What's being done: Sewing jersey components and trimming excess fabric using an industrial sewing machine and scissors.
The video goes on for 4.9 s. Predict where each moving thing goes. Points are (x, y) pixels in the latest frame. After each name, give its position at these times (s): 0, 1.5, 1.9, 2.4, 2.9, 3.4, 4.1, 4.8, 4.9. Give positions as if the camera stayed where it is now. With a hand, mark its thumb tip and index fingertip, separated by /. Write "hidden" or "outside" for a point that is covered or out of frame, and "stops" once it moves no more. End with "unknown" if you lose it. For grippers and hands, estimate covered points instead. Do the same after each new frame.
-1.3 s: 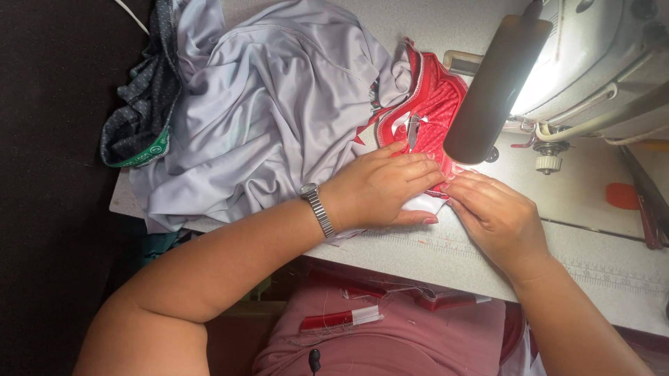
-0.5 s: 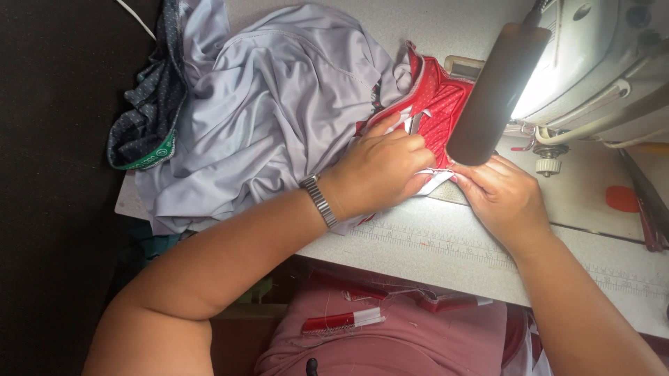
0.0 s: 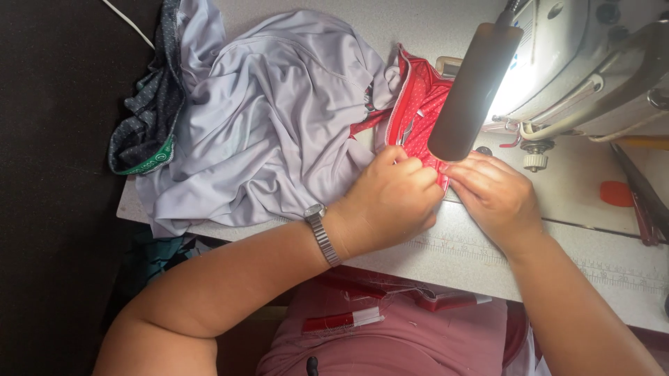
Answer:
gray and red jersey: (287, 121) (284, 119) (284, 119) (284, 120) (279, 121) (267, 118) (268, 156) (284, 215) (266, 211)
left hand: (429, 206)/(425, 200) (438, 198)/(438, 170) (441, 187)/(444, 156) (441, 185)/(443, 149) (427, 110)/(417, 109) (370, 58)/(382, 69) (291, 92)/(298, 58) (294, 154)/(257, 164) (314, 168)/(267, 163)
right hand: (447, 175)/(443, 172) (449, 175)/(446, 173) (445, 175)/(445, 168) (450, 171)/(450, 162) (451, 173)/(448, 161) (455, 177)/(450, 154) (442, 280)/(433, 257) (359, 256)/(361, 236) (328, 230)/(332, 189)

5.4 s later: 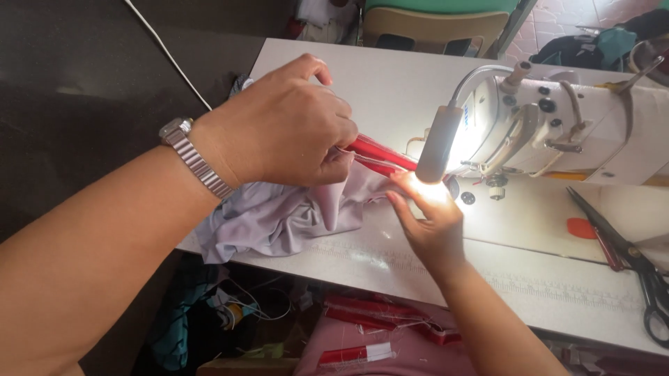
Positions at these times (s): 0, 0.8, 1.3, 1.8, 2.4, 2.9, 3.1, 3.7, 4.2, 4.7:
gray and red jersey: (314, 201) (286, 158) (301, 193) (313, 198) stops
left hand: (346, 148)/(314, 152) (350, 251)/(325, 256) (377, 306)/(356, 304) (446, 357)/(426, 330) (394, 283)/(388, 296) (355, 311)/(341, 304) (369, 342)/(353, 328) (380, 324)/(359, 311) (381, 327)/(355, 311) (425, 340)/(408, 316)
right hand: (391, 194)/(394, 180) (406, 216)/(413, 202) (421, 237)/(419, 232) (439, 276)/(437, 271) (440, 261)/(437, 252) (424, 249)/(421, 241) (413, 251)/(411, 240) (410, 254)/(413, 242) (421, 243)/(419, 240) (444, 288)/(437, 281)

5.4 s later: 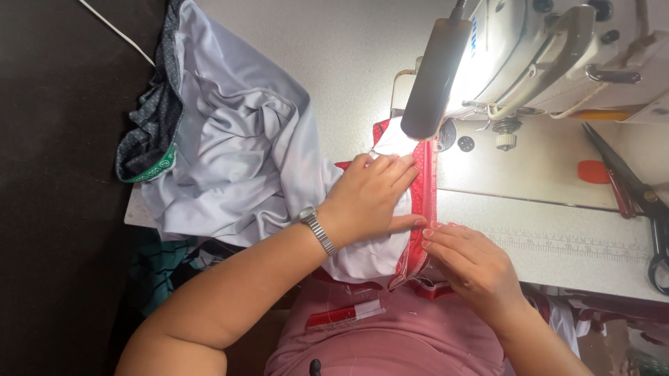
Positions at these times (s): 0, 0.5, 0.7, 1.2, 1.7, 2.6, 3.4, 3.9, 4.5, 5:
gray and red jersey: (274, 157) (271, 154) (270, 153) (269, 153) (271, 152) (272, 147) (265, 137) (268, 137) (252, 130) (256, 133)
left hand: (426, 223)/(416, 167) (423, 227)/(428, 179) (423, 227)/(427, 181) (423, 219)/(426, 174) (413, 214)/(422, 197) (406, 204)/(417, 187) (406, 183)/(414, 163) (351, 211)/(339, 199) (398, 184)/(378, 194) (405, 185)/(382, 204)
right hand: (432, 254)/(428, 247) (427, 253)/(425, 246) (426, 252)/(424, 245) (424, 241)/(422, 235) (427, 230)/(425, 224) (415, 210)/(416, 207) (426, 164)/(426, 163) (428, 162)/(428, 163) (388, 198)/(391, 199) (440, 157)/(435, 141)

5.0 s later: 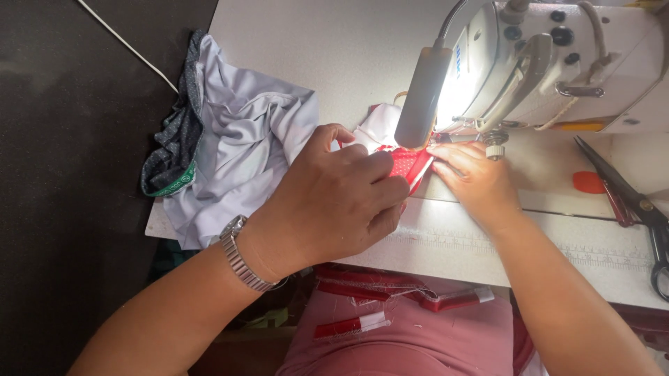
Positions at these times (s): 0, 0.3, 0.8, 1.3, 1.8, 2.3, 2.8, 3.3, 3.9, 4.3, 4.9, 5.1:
gray and red jersey: (267, 144) (269, 145) (290, 155) (282, 156) (280, 158) (281, 155) stops
left hand: (396, 183)/(376, 200) (404, 192)/(383, 208) (442, 273)/(431, 252) (421, 212)/(420, 177) (421, 213)/(423, 182) (423, 199)/(421, 170) (420, 186)/(420, 161) (411, 236)/(398, 232) (427, 268)/(417, 237) (424, 262)/(418, 219) (427, 241)/(424, 199) (422, 225)/(421, 195)
right hand: (436, 167)/(430, 152) (431, 167)/(427, 165) (425, 235)/(428, 225) (424, 228)/(425, 223) (423, 227)/(423, 223) (423, 212)/(425, 208) (426, 199)/(426, 195) (424, 194)/(425, 190) (424, 259)/(423, 256) (418, 260)/(416, 253) (420, 233)/(416, 228) (419, 222)/(418, 218)

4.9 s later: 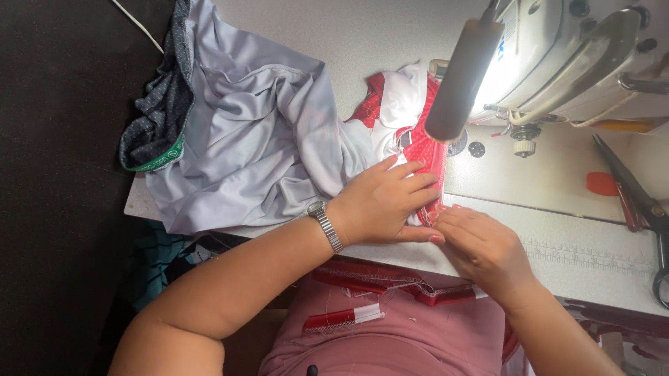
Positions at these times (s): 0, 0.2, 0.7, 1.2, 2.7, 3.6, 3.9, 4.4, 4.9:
left hand: (439, 239)/(439, 193) (434, 221)/(434, 188) (435, 231)/(426, 218) (442, 204)/(435, 187) (443, 170)/(451, 149) (443, 185)/(443, 183) (423, 214)/(423, 210) (419, 228)/(423, 206) (426, 211)/(432, 184)
right hand: (433, 230)/(429, 224) (433, 218)/(432, 213) (438, 222)/(433, 217) (451, 193)/(449, 188) (473, 163)/(473, 158) (464, 199)/(456, 187) (442, 226)/(437, 222) (438, 217)/(434, 212) (442, 197)/(440, 193)

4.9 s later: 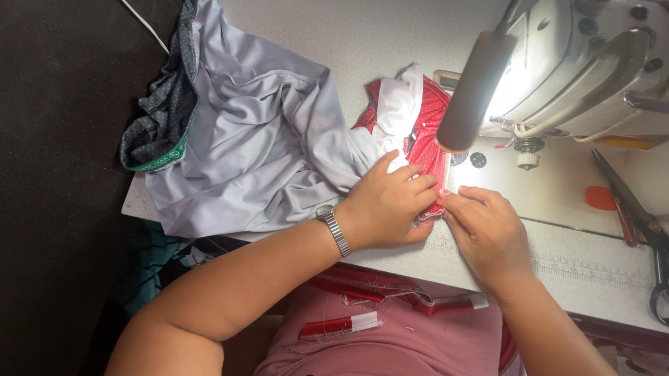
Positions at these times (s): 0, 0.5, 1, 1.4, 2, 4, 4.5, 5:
gray and red jersey: (287, 131) (287, 128) (284, 126) (285, 127) (283, 127) (210, 102) (230, 139) (221, 152)
red thread snips: (625, 222) (625, 222) (625, 222) (625, 222) (625, 222) (625, 222) (623, 207) (396, 238)
left hand: (430, 222)/(436, 195) (433, 199)/(439, 173) (425, 199)/(434, 186) (431, 201)/(434, 188) (437, 187)/(439, 164) (308, 106)/(311, 80) (339, 190)/(335, 177) (332, 201)/(326, 189)
right hand: (445, 208)/(444, 205) (447, 185)/(447, 183) (446, 194)/(445, 188) (448, 201)/(447, 194) (447, 184)/(446, 169) unknown

